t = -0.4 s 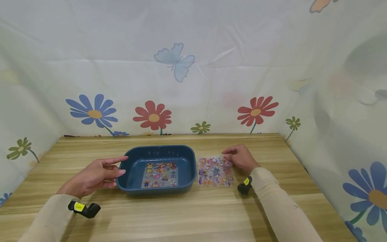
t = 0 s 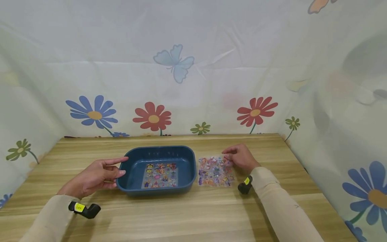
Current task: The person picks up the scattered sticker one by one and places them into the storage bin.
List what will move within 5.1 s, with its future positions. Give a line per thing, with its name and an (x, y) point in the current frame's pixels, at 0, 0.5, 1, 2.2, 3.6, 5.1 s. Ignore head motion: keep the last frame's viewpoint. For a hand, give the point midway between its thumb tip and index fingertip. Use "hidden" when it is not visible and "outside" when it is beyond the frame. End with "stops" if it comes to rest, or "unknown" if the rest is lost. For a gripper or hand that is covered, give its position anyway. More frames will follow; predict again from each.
clear sheet of colorful stickers: (215, 170) (215, 170) (216, 169) (217, 167) (218, 164) (218, 162)
right hand: (220, 154) (220, 153) (220, 152) (221, 151) (223, 148) (222, 145)

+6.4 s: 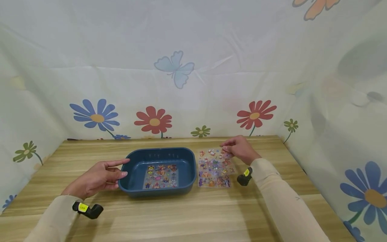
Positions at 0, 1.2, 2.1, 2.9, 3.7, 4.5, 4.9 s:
clear sheet of colorful stickers: (215, 162) (212, 161) (208, 160) (205, 160) (201, 160) (199, 160) (196, 160)
right hand: (218, 146) (214, 143) (210, 143) (207, 143) (205, 143) (202, 143) (201, 143)

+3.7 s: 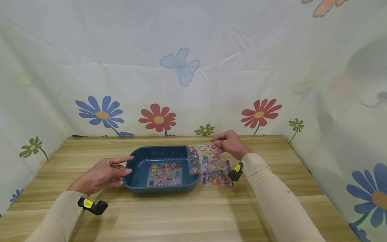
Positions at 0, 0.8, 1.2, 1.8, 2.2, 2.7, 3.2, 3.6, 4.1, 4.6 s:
clear sheet of colorful stickers: (205, 159) (202, 159) (200, 158) (198, 158) (197, 159) (195, 159) (191, 159) (188, 159) (185, 159) (182, 158)
right hand: (209, 141) (206, 142) (205, 142) (202, 142) (202, 142) (200, 141) (197, 141) (195, 141) (192, 141) (190, 141)

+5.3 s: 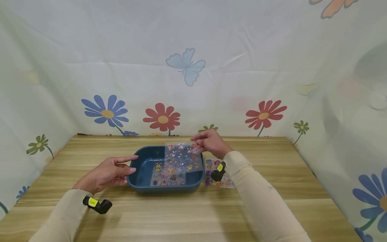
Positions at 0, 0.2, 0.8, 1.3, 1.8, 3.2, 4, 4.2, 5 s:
clear sheet of colorful stickers: (182, 157) (181, 157) (179, 158) (176, 158) (174, 156) (166, 155) stops
right hand: (190, 140) (189, 140) (186, 140) (184, 140) (182, 139) (175, 138) stops

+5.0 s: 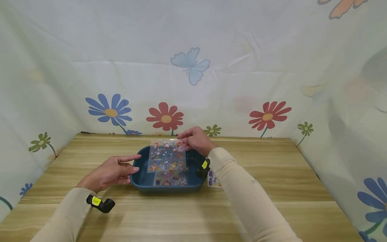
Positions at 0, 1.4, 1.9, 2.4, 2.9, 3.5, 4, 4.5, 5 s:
clear sheet of colorful stickers: (167, 155) (168, 163) (169, 166) (169, 168) (170, 168) (170, 168) (171, 168) stops
right hand: (176, 139) (177, 146) (176, 148) (177, 149) (177, 150) (177, 150) (177, 151) (178, 153) (179, 153)

